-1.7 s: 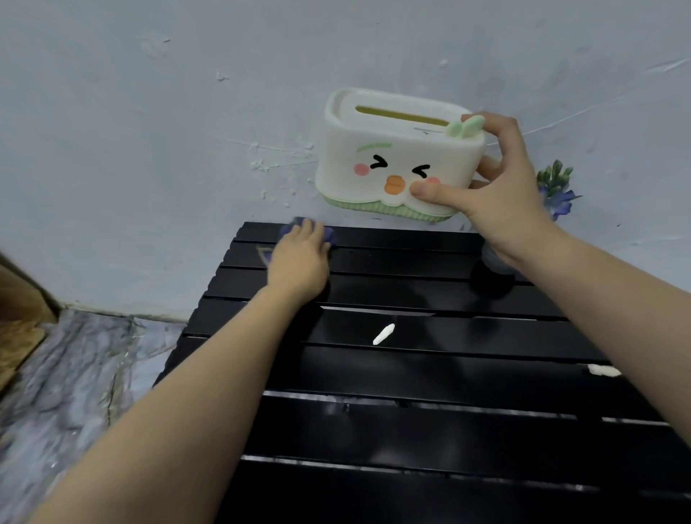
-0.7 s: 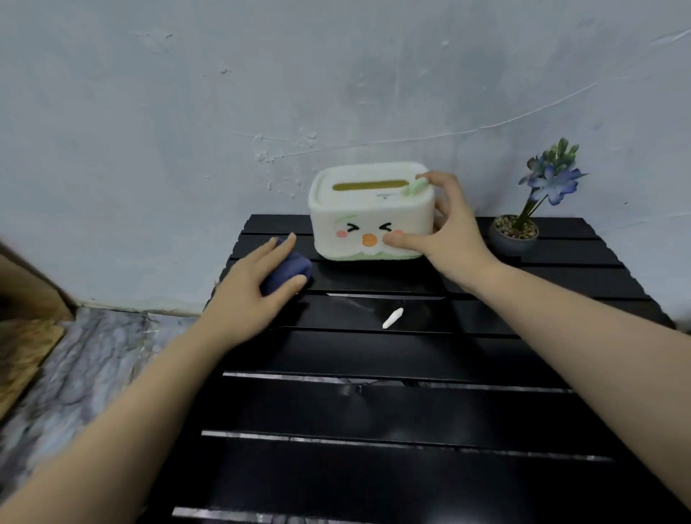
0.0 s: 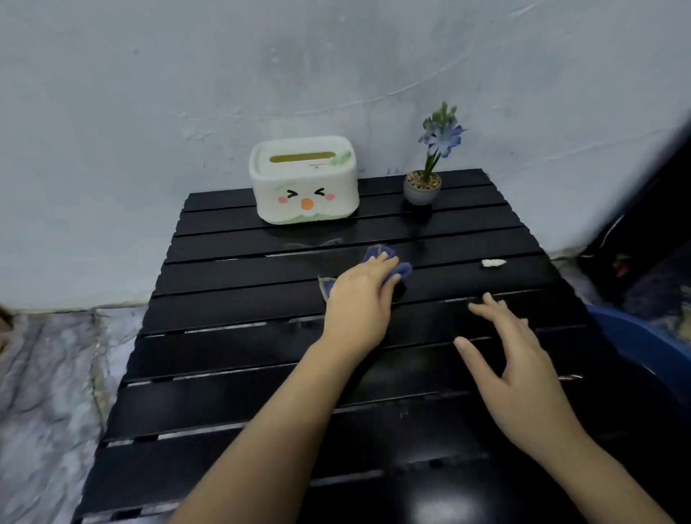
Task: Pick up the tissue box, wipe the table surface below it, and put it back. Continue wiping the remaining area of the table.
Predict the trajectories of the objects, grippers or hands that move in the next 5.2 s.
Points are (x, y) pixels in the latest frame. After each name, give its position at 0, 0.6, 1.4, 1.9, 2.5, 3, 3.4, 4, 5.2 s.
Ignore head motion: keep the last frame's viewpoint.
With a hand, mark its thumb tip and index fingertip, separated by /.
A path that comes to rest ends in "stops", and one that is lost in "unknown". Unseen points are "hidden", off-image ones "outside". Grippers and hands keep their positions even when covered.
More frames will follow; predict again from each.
blue cleaning cloth: (373, 270) (306, 287) (370, 266) (412, 253) (559, 368) (466, 483) (642, 430) (557, 496) (683, 413)
small white scrap: (352, 279) (352, 279) (531, 347) hidden hidden hidden hidden hidden hidden
small white scrap: (493, 263) (493, 263) (671, 393) hidden hidden hidden hidden hidden hidden
left hand: (395, 276)/(400, 259) (334, 293)/(316, 255) (676, 322)/(654, 339) (417, 246)/(412, 255) (578, 382)/(580, 351) (475, 523)/(477, 433) (647, 460)/(661, 406) (550, 517)/(570, 453) outside/(690, 388)
right hand: (458, 343)/(463, 308) (596, 440)/(619, 385) (608, 450)/(633, 396) (615, 455)/(640, 401) (659, 469)/outside outside outside outside outside

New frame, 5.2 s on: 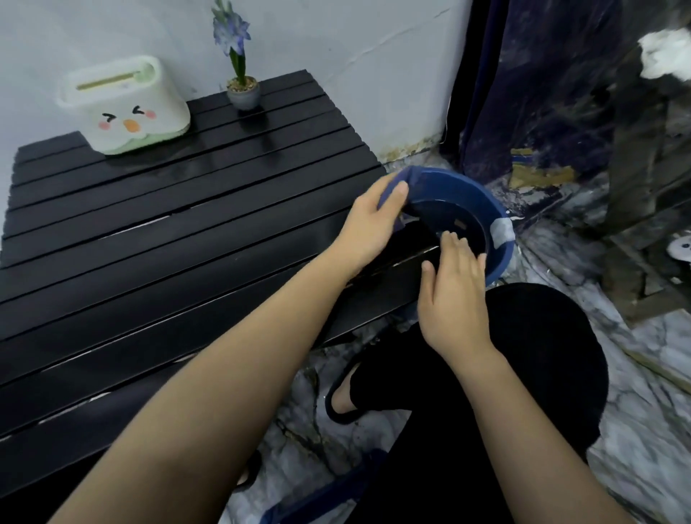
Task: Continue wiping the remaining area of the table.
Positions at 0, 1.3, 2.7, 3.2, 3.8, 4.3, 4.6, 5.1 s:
blue cleaning cloth: (397, 192) (124, 378) (72, 323) (69, 336) (96, 343) (80, 344) stops
left hand: (403, 189)/(406, 178) (28, 370)/(31, 369) outside (31, 404)/(19, 388) (33, 331)/(10, 298) (27, 409)/(13, 427) (8, 408)/outside outside
right hand: (431, 264)/(447, 235) (193, 324)/(202, 282) stops

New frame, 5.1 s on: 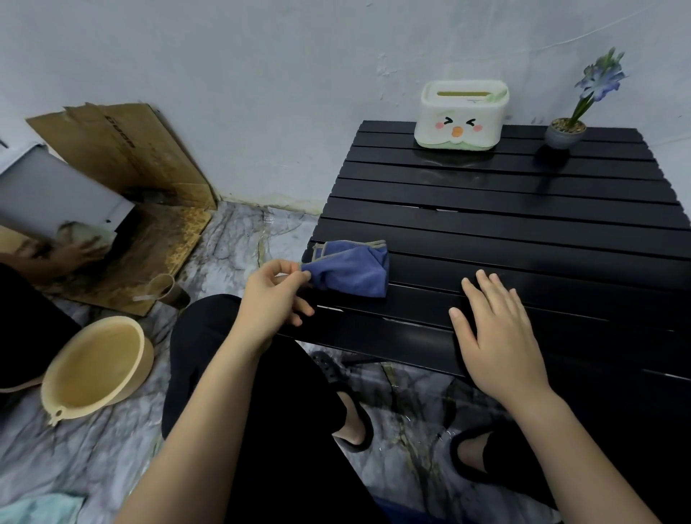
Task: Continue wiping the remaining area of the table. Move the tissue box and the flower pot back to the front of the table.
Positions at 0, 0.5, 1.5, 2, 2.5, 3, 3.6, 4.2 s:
white tissue box with cartoon face: (461, 116) (461, 116) (461, 116) (461, 116) (463, 107) (461, 112) (458, 158) (456, 158)
blue cleaning cloth: (349, 268) (346, 270) (338, 268) (349, 286) stops
left hand: (306, 273)/(300, 277) (325, 247)/(326, 244) (395, 266)/(374, 230) (441, 165)/(434, 142) (445, 136)/(430, 77) (433, 144)/(428, 88) (429, 190)/(422, 135) (508, 157)/(510, 128)
right hand: (457, 308)/(468, 280) (458, 309)/(467, 280) (456, 307)/(467, 278) (470, 179)/(486, 152) (469, 133)/(506, 82) (475, 138)/(504, 90) (475, 184)/(506, 135) (544, 166)/(563, 134)

